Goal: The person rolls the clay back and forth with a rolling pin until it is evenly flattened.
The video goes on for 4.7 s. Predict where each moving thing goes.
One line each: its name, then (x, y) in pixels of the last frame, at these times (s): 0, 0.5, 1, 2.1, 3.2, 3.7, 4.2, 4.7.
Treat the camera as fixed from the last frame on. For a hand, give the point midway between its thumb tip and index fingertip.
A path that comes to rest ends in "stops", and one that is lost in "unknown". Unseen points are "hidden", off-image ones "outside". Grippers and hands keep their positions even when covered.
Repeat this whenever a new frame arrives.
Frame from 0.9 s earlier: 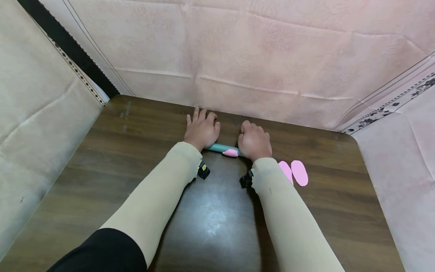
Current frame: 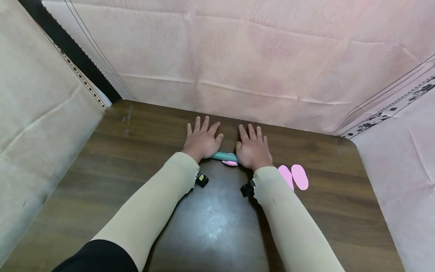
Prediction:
teal rolling pin: (230, 157) (230, 162) (224, 162) (231, 165) (231, 172) (229, 177) (229, 180) (230, 174)
left hand: (220, 128) (221, 136) (222, 137) unknown

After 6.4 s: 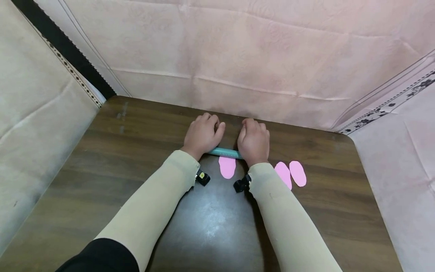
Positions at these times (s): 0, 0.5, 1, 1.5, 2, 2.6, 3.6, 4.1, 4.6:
teal rolling pin: (230, 153) (230, 150) (230, 149) (230, 152) (228, 159) (227, 164) (228, 173) (228, 179) (228, 179)
left hand: (218, 127) (219, 125) (218, 125) (220, 126) (222, 132) (219, 143) (218, 158) (217, 166) (216, 166)
right hand: (244, 123) (243, 121) (241, 119) (239, 126) (235, 133) (232, 144) (233, 157) (233, 165) (232, 165)

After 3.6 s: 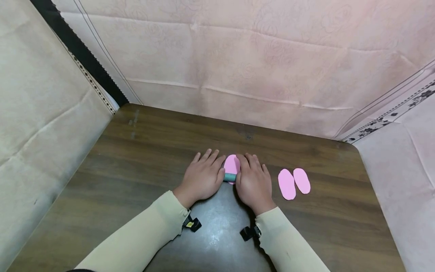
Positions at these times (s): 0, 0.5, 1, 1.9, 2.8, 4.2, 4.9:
teal rolling pin: (232, 178) (233, 183) (232, 183) (232, 170) (235, 160) (236, 156) (237, 153)
left hand: (223, 163) (222, 171) (221, 170) (221, 145) (223, 135) (229, 158) (222, 153)
right hand: (237, 162) (237, 170) (236, 170) (238, 146) (245, 134) (246, 130) (243, 127)

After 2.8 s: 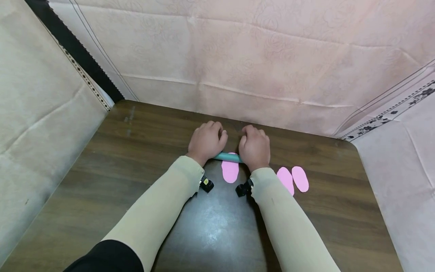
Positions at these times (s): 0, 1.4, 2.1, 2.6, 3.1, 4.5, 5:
teal rolling pin: (233, 158) (235, 154) (235, 152) (236, 149) stops
left hand: (221, 133) (227, 157) (220, 152) (220, 145) (217, 142) stops
right hand: (244, 132) (244, 128) (241, 125) (237, 125) (225, 171) (228, 181) (231, 169)

